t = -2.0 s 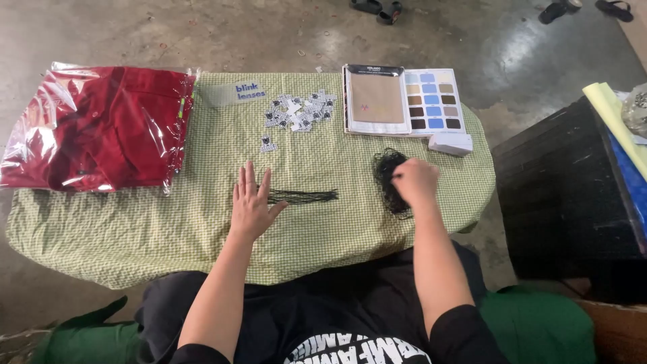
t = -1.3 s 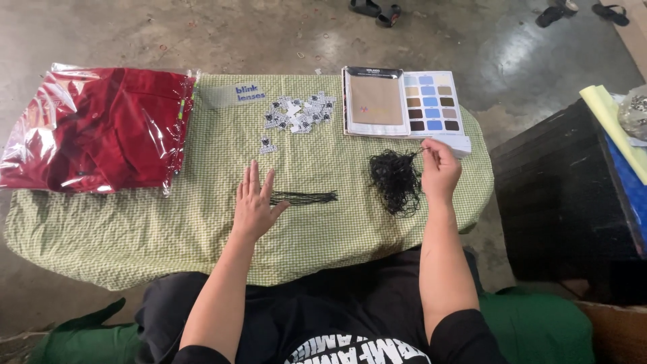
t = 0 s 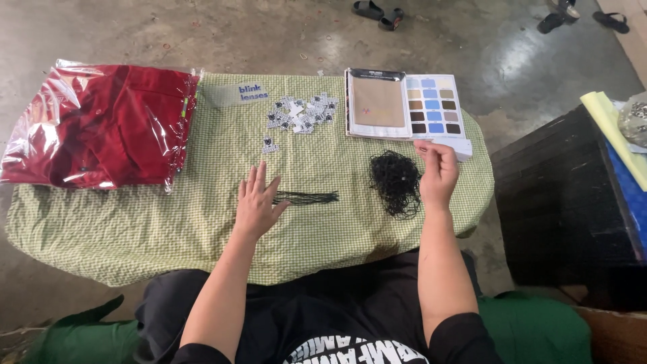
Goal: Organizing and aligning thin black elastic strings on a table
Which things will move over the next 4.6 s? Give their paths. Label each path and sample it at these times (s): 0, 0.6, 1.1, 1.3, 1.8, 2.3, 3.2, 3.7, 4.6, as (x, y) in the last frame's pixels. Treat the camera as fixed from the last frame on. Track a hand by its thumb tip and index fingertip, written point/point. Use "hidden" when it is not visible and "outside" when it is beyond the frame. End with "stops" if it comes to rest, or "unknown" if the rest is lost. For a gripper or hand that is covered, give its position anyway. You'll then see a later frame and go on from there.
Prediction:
thin black elastic string: (417, 162) (325, 190) (315, 197) (310, 193) (296, 191) (295, 193) hidden hidden hidden
left hand: (290, 205)/(278, 179) (312, 212)/(312, 193) (308, 205)/(308, 202) (289, 193)/(290, 191) (258, 189)/(259, 188) (259, 194)/(260, 194) (259, 190)/(259, 187) (265, 191)/(262, 185) (268, 192)/(264, 184)
right hand: (432, 146)/(425, 146) (362, 174)/(356, 177) (335, 186)/(330, 188) (335, 189)/(331, 186) (334, 190)/(331, 191) (332, 192)/(329, 196) (381, 171)/(376, 168) (390, 176)/(390, 178) (449, 151)/(443, 153)

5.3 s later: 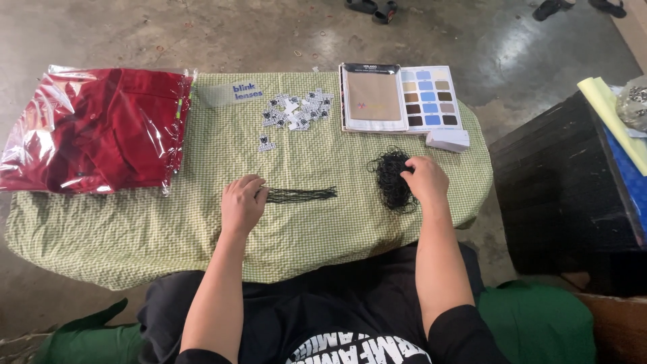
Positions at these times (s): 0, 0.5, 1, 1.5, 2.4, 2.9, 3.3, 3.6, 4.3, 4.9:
thin black elastic string: hidden hidden (394, 172) (376, 177) (297, 193) (291, 189) (290, 189) (292, 189) (294, 188) hidden
left hand: (267, 189)/(263, 182) (267, 190)/(264, 183) (268, 191)/(264, 184) (278, 193)/(275, 185) (275, 192)/(277, 189) (252, 190)/(252, 186) (256, 193)/(256, 193) (255, 194)/(256, 195) (255, 194)/(256, 192) (273, 195)/(271, 190)
right hand: (403, 175)/(406, 166) (409, 159)/(410, 155) (394, 173)/(395, 171) (381, 170)/(379, 162) (320, 200)/(317, 206) (329, 193)/(325, 190) (329, 191)/(326, 192) (331, 188)/(327, 191) (339, 182)/(332, 185) (384, 174)/(385, 171)

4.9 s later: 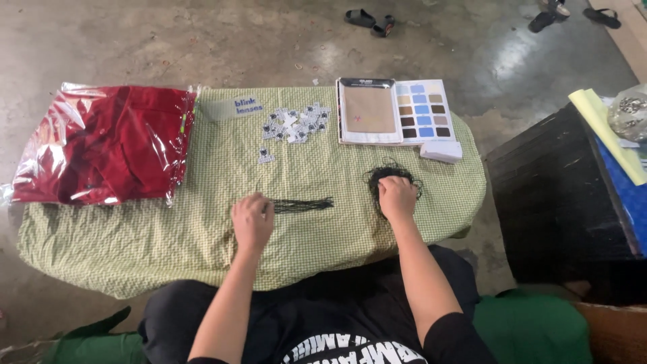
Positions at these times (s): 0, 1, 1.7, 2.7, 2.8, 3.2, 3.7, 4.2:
thin black elastic string: hidden hidden (396, 189) (353, 215) (352, 216) (346, 214) (310, 206) (286, 200)
left hand: (271, 206)/(270, 201) (363, 209)/(362, 201) (378, 197)/(377, 193) (345, 221)/(343, 216) (348, 222)/(344, 214) (347, 217)/(345, 212) (273, 210)/(277, 206) (248, 202)/(250, 199)
right hand: (380, 185)/(380, 182) (404, 184)/(399, 181) (429, 171)/(426, 171) (360, 218)/(362, 219) (358, 218)/(358, 219) (347, 215)/(346, 218) (347, 206)/(346, 207) (324, 202)/(319, 203)

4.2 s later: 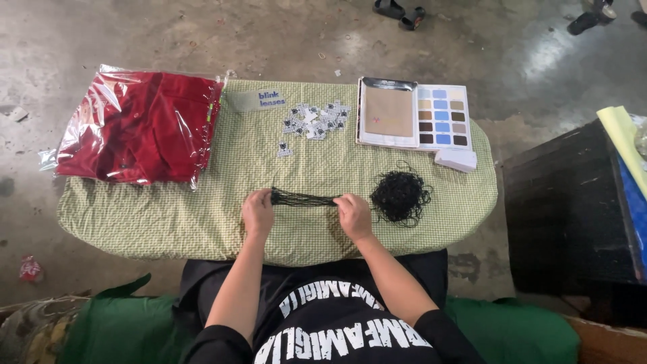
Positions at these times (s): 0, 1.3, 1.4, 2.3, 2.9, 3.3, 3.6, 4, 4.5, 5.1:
thin black elastic string: hidden hidden hidden hidden (354, 218) (352, 207) (334, 217) (321, 202) (306, 196) hidden
left hand: (268, 195)/(269, 191) (304, 218)/(284, 194) (304, 220)/(286, 194) (342, 222)/(342, 213) (347, 222)/(349, 220) (332, 212)/(333, 213) (328, 213)/(328, 210) (287, 198)/(288, 197) (273, 182)/(275, 181) (286, 194)/(274, 181)
right hand: (339, 201)/(335, 202) (312, 225)/(325, 195) (314, 223)/(326, 193) (378, 201)/(378, 199) (357, 221)/(354, 217) (375, 212)/(370, 200) (343, 219)/(338, 216) (356, 207)/(351, 203) (341, 196)/(337, 194) (334, 200)/(337, 187)

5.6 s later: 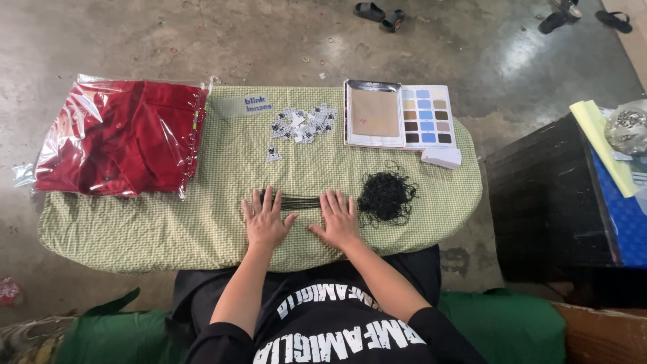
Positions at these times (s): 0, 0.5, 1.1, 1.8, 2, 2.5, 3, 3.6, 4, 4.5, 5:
thin black elastic string: hidden hidden hidden (398, 197) (366, 216) (341, 219) (342, 208) (339, 208) (338, 218) (334, 216) (307, 213)
left hand: (298, 214)/(279, 193) (297, 214)/(280, 193) (296, 217)/(279, 196) (328, 232)/(325, 224) (337, 234)/(335, 226) (323, 224)/(326, 230) (307, 215)/(312, 219) (299, 216)/(306, 220) (300, 216)/(305, 220) (309, 220)/(310, 222) (272, 216)/(271, 217)
right hand: (307, 226)/(321, 195) (312, 221)/(325, 193) (377, 206)/(383, 199) (405, 198)/(400, 193) (364, 214)/(362, 214) (357, 218)/(355, 215) (379, 198)/(380, 200) (371, 201)/(372, 199) (410, 190)/(408, 188) (359, 219)/(360, 212) (340, 210)/(343, 213)

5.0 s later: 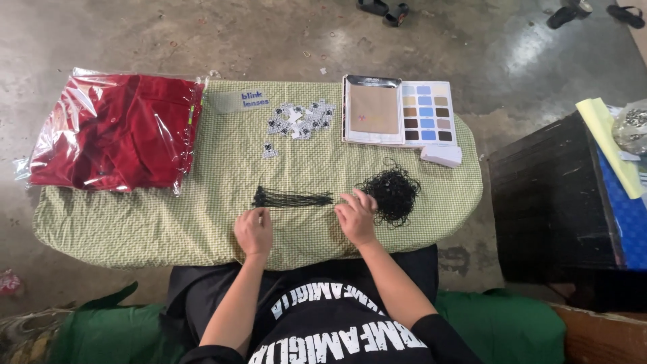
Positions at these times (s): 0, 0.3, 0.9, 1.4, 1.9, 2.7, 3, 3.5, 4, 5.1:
thin black elastic string: hidden hidden hidden hidden hidden (366, 216) (348, 225) (347, 225) (359, 227) (351, 228)
left hand: (265, 211)/(264, 212) (257, 216)/(254, 214) (285, 217)/(268, 196) (292, 219)/(274, 193) (292, 217)/(272, 193) (317, 219)/(319, 207) (343, 229)/(344, 221) (344, 222)/(343, 224) (346, 228)/(347, 219) (350, 222)/(351, 223)
right hand: (334, 207)/(337, 209) (323, 210)/(326, 210) (324, 208)/(319, 196) (323, 207)/(320, 195) (326, 207)/(324, 197) (367, 219)/(367, 219) (350, 225)/(349, 226) (347, 226)/(348, 226) (385, 205)/(385, 202) (351, 226)/(351, 225)

